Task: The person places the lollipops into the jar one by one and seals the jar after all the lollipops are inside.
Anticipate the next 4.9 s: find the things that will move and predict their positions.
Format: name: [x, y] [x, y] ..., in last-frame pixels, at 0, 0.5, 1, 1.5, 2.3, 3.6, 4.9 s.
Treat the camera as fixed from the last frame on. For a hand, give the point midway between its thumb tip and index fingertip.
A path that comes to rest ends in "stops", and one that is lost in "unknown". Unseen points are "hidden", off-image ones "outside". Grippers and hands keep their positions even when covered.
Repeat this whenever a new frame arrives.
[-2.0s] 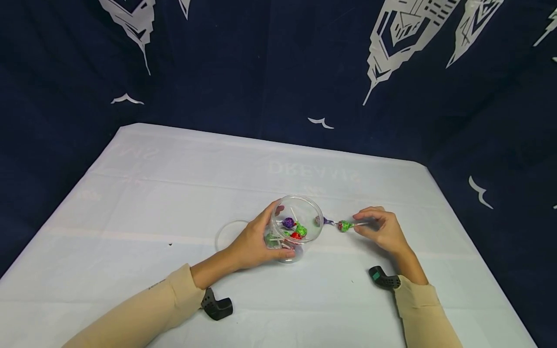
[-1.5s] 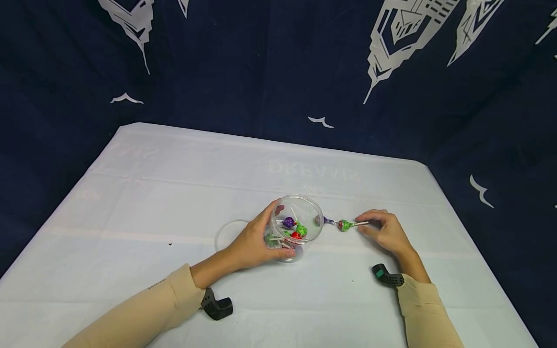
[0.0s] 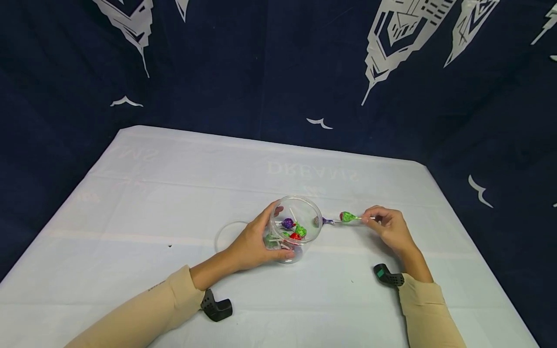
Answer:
green-wrapped lollipop: [348, 217] [345, 212] [344, 204] [335, 204] [315, 210] hidden hidden
right hand: [369, 220] [367, 215] [366, 207] [360, 204] [338, 206] [331, 207] [336, 218]

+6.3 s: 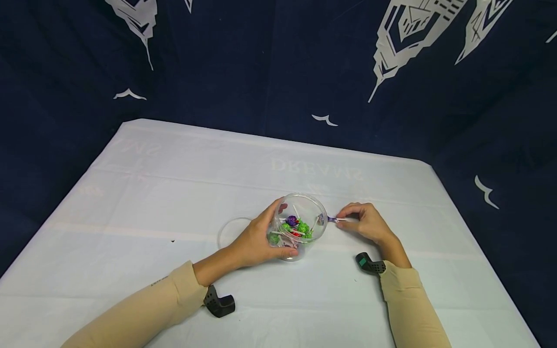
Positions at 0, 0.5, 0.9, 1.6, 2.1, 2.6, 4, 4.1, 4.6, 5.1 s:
purple-wrapped lollipop: [325, 219] [325, 219] [327, 215] [332, 207] [334, 201] [333, 201] [310, 214] [303, 234] stops
right hand: [343, 222] [345, 223] [347, 221] [353, 214] [357, 208] [357, 207] [334, 212] [331, 212] [337, 209] [324, 216]

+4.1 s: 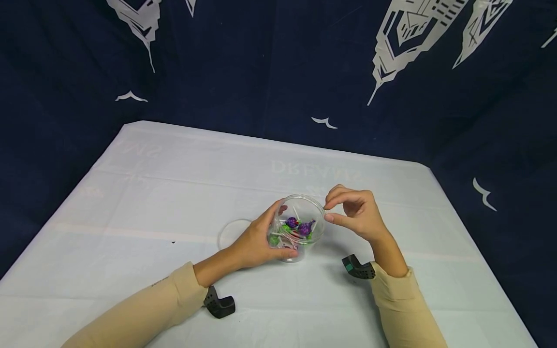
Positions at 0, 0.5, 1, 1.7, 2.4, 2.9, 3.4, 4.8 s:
round clear plastic jar lid: [238, 239] [238, 239] [238, 239] [238, 239] [238, 239] [238, 239] [242, 242] [235, 223]
left hand: [298, 225] [298, 225] [299, 225] [298, 226] [298, 225] [274, 229] [248, 241] [236, 220]
right hand: [331, 213] [337, 211] [324, 217] [312, 227] stops

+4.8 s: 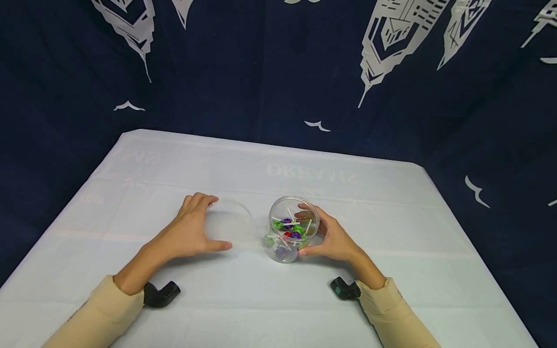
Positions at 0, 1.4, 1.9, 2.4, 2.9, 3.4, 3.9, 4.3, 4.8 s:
round clear plastic jar lid: [229, 224] [279, 221] [293, 218] stops
left hand: [230, 222] [280, 221] [294, 219] [298, 218] stops

